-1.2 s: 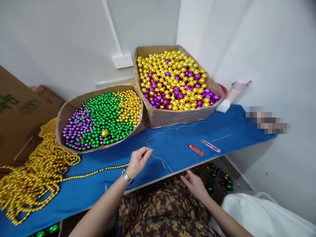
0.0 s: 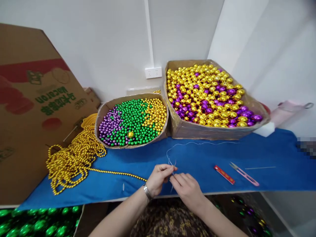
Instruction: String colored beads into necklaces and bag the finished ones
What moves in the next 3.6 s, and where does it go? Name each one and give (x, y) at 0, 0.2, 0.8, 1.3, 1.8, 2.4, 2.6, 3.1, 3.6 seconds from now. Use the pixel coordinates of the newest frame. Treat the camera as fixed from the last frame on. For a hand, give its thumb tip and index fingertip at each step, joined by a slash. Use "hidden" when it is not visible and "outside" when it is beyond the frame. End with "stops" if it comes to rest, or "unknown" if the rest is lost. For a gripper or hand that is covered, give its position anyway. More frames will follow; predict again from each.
left hand: (175, 168)/(177, 170) (174, 167)/(175, 170) (176, 172)/(174, 177) (167, 164)/(166, 168) (162, 166)/(164, 169) (164, 170)/(165, 174) (165, 168)/(165, 173) (163, 168)/(168, 168) (164, 164)/(166, 170)
right hand: (175, 179)/(171, 178) (173, 181)/(170, 181) (177, 174)/(172, 170) (181, 161)/(178, 165) (167, 172)/(164, 174) (166, 166)/(165, 170) (168, 165)/(165, 163) (168, 168)/(165, 165) (173, 159)/(171, 163)

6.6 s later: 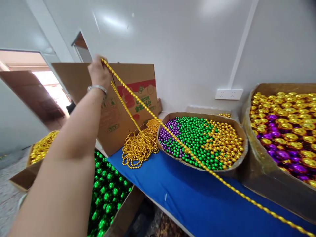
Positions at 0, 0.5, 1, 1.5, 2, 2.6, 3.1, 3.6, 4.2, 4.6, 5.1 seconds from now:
long gold bead strand: (142, 142) (146, 145) (152, 151) (148, 146) (147, 148) (144, 147) (145, 145) (144, 147) (145, 148) (145, 146) (143, 147)

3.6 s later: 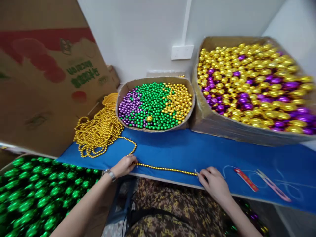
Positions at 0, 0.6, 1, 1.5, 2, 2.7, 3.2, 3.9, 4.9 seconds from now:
left hand: (134, 164)/(137, 165) (136, 162)/(137, 164) (134, 163)/(137, 164) (140, 154)/(141, 155) stops
right hand: (199, 172)/(201, 177) (200, 171)/(201, 176) (200, 171)/(201, 175) (205, 159)/(206, 161) (204, 158)/(202, 152) (198, 160)/(195, 155) (195, 159)/(193, 158) (180, 158)/(178, 155) (180, 155)/(178, 155)

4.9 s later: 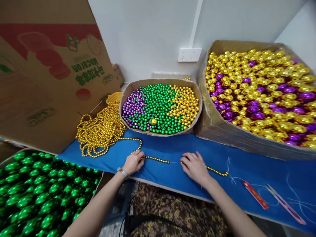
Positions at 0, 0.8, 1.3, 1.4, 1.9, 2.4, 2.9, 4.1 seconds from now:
long gold bead strand: (102, 130) (101, 129) (100, 131) (99, 134) (107, 131) (100, 133) (102, 134) (150, 149)
short gold bead strand: (212, 170) (206, 167) (209, 168) (212, 169) (231, 168) stops
white thread: (276, 196) (276, 196) (276, 196) (276, 196) (241, 166) (243, 168) (243, 168) (263, 169)
pink thread snips: (286, 205) (286, 205) (286, 205) (286, 205) (286, 205) (276, 192) (184, 161) outside
left hand: (143, 158)/(144, 159) (142, 158)/(144, 159) (155, 153)/(156, 155) (158, 150)/(158, 151) (143, 144)/(142, 145) (150, 145)/(150, 146) (151, 144)/(151, 146) (208, 153)/(210, 153)
right hand: (184, 162)/(181, 162) (165, 160)/(163, 160) (169, 158)/(166, 148) (168, 155)/(164, 150) (260, 164)/(262, 159) (278, 193)/(267, 186) (183, 162)/(185, 161) (301, 178)/(282, 176)

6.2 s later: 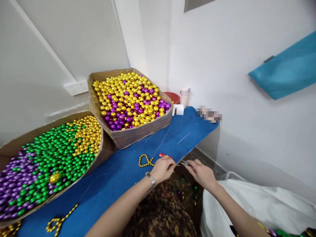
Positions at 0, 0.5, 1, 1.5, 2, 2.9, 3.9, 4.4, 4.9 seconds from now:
white thread: (162, 142) (160, 143) (157, 142) (155, 146) (155, 146) (155, 146) (137, 150) (132, 146) (127, 172)
pink thread snips: (186, 163) (177, 154) stops
long beading needle: (184, 138) (186, 136) (157, 151) (143, 170) (143, 171) (142, 171) (159, 142) (132, 72) (117, 119)
left hand: (173, 165)/(176, 167) (144, 159)/(145, 162) (138, 164)/(141, 167) (136, 167)/(139, 169) (137, 168)/(140, 169) (137, 168)/(140, 169) (127, 146)/(129, 149) (132, 159)/(134, 160) (112, 167)/(116, 166)
right hand: (187, 164)/(186, 161) (179, 146)/(179, 141) (163, 154)/(161, 154) (147, 173)/(145, 175) (147, 174)/(145, 175) (147, 175)/(144, 176) (140, 148)/(138, 147) (121, 95)/(127, 98) (114, 130)/(117, 127)

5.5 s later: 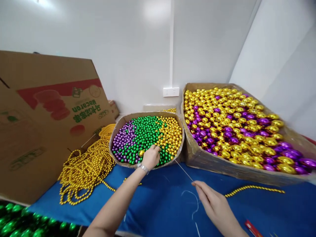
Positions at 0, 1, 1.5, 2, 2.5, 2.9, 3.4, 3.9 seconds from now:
white thread: (193, 197) (188, 199) (189, 197) (198, 195) (205, 197) (208, 197) (199, 198) (193, 197)
long beading needle: (184, 170) (180, 180) (182, 179) (195, 175) (216, 176) (225, 178) (198, 172) (187, 175)
green bead: hidden (164, 161) (172, 166) (204, 185) (227, 190) (236, 192) (209, 185) (198, 185)
large gold bead: hidden hidden hidden hidden hidden (232, 141) (184, 158) (173, 160)
left hand: (160, 154)/(162, 152) (162, 158)/(165, 158) (171, 164)/(172, 162) (191, 155)/(192, 154) (238, 155)/(239, 152) (235, 147)/(237, 141) (182, 156)/(184, 151) (173, 159)/(175, 152)
right hand: (199, 188)/(192, 184) (197, 197)/(189, 190) (198, 195)/(191, 189) (211, 191)/(203, 186) (232, 200)/(223, 193) (240, 202)/(231, 195) (215, 196)/(209, 188) (206, 195)/(199, 187)

